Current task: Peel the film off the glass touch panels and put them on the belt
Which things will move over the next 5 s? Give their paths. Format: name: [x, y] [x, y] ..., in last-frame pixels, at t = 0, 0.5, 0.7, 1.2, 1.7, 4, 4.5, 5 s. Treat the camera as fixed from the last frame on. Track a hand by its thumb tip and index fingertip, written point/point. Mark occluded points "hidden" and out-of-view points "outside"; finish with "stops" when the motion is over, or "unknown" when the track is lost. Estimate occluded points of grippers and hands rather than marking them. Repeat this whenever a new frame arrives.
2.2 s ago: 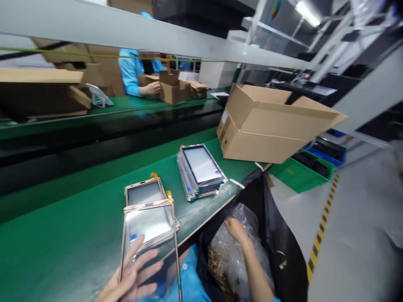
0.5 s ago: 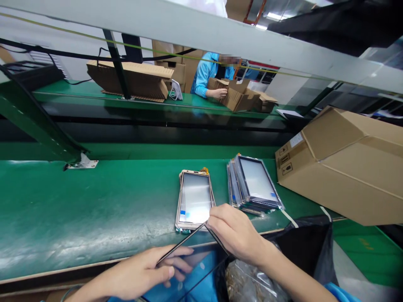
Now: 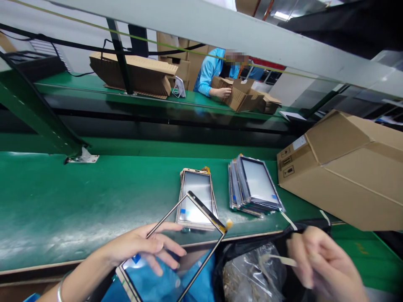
glass touch panel: [173, 254] [184, 270] [184, 268] [183, 227] [178, 196] [161, 186] outside outside
left hand: [165, 246]/[182, 229] [180, 265]/[194, 245] [180, 264]/[196, 245] [179, 219]/[185, 204] [169, 199]/[171, 184] [156, 192]/[153, 178] outside [88, 185]/[92, 181]
right hand: [305, 243]/[307, 253] [210, 219]/[208, 224] [214, 221]/[212, 226] unknown

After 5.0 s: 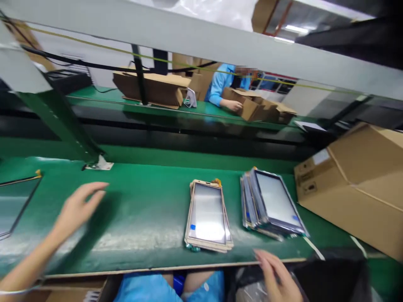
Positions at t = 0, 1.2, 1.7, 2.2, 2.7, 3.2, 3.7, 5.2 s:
glass touch panel: [208, 213] [206, 213] [206, 212] [208, 219] [191, 262] [179, 286] [180, 297] [176, 220]
left hand: [103, 193]/[107, 188] [196, 206]/[187, 213] [201, 209]/[193, 218] [211, 220]/[209, 204] [190, 262]/[199, 242] [181, 287]/[195, 275] [181, 292]/[195, 281] [177, 217]/[182, 205]
right hand: [253, 251]/[248, 247] [231, 226]/[225, 214] [224, 231]/[222, 215] [239, 223]/[230, 214] [234, 223]/[230, 235] [219, 239]/[215, 244] [225, 245]/[220, 251] unknown

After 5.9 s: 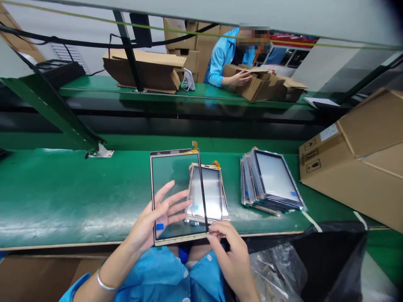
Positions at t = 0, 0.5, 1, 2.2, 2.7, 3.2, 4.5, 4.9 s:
glass touch panel: [179, 196] [175, 195] [180, 204] [133, 183] outside hidden hidden hidden
glass touch panel: [276, 176] [276, 176] [276, 176] [276, 176] [276, 176] [276, 176] [276, 168] [242, 230]
left hand: [169, 199]/[173, 181] [163, 199]/[168, 183] [163, 204]/[175, 191] [133, 189]/[132, 175] outside unknown
right hand: [214, 233]/[210, 232] [207, 230]/[202, 236] [279, 175]/[275, 177] unknown

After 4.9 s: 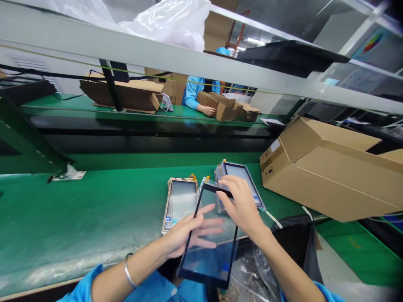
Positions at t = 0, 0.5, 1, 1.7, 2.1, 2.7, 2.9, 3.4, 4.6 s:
glass touch panel: [211, 235] [186, 252] [183, 249] [180, 258] [179, 259] [178, 257] [176, 256] [166, 224] [133, 232]
clear protective film: hidden hidden hidden hidden hidden hidden hidden [170, 220] [237, 217]
left hand: [207, 216]/[215, 205] [179, 238]/[194, 224] [181, 240]/[187, 215] [180, 247]/[182, 215] [179, 248]/[181, 215] [169, 234]/[180, 217] [167, 222]/[176, 219] [148, 219]/[157, 212] [118, 201]/[120, 204]
right hand: [220, 192]/[217, 186] [194, 199]/[189, 201] [192, 202]/[191, 201] [191, 204]/[186, 201] [194, 202]/[189, 205] [187, 231]/[181, 233] [184, 242]/[173, 231] [186, 224]/[187, 211] [244, 225]/[244, 232]

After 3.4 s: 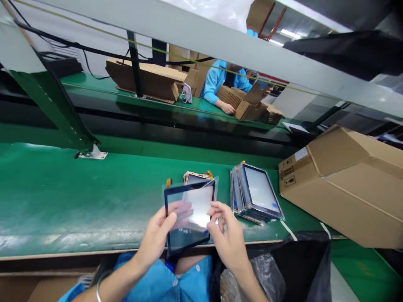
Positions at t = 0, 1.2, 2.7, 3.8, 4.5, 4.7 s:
glass touch panel: [190, 216] [159, 218] [173, 212] [181, 253] [169, 267] [168, 259]
clear protective film: [195, 213] [263, 223] hidden hidden hidden hidden
left hand: [175, 209]/[181, 203] [148, 187]/[148, 190] [167, 192]/[173, 183] [182, 230]/[189, 231] [182, 246]/[188, 251] [177, 230]/[182, 236]
right hand: [212, 220]/[213, 208] [271, 232]/[269, 239] unknown

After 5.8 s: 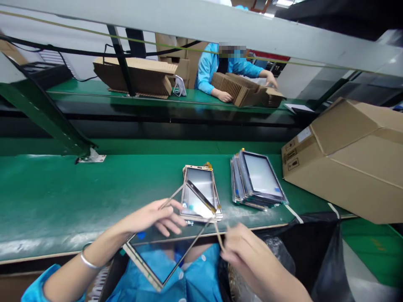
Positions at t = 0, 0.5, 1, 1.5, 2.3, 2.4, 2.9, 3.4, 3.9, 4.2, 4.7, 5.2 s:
glass touch panel: [171, 234] [176, 195] [173, 199] [191, 226] [180, 203] [182, 200] [54, 202] outside stops
glass touch panel: [199, 192] [199, 192] [199, 192] [199, 192] [199, 192] [199, 192] [199, 192] [199, 192] [198, 195] [200, 194] [199, 194] [200, 200]
left hand: [177, 210]/[181, 212] [168, 193]/[171, 180] [162, 196]/[168, 181] [177, 212]/[189, 202] [175, 211]/[177, 192] [176, 204]/[175, 185] [51, 197]/[47, 190] [81, 178]/[80, 171] [189, 200]/[185, 187] [190, 204]/[186, 190] [183, 202]/[188, 196] [181, 202]/[184, 187]

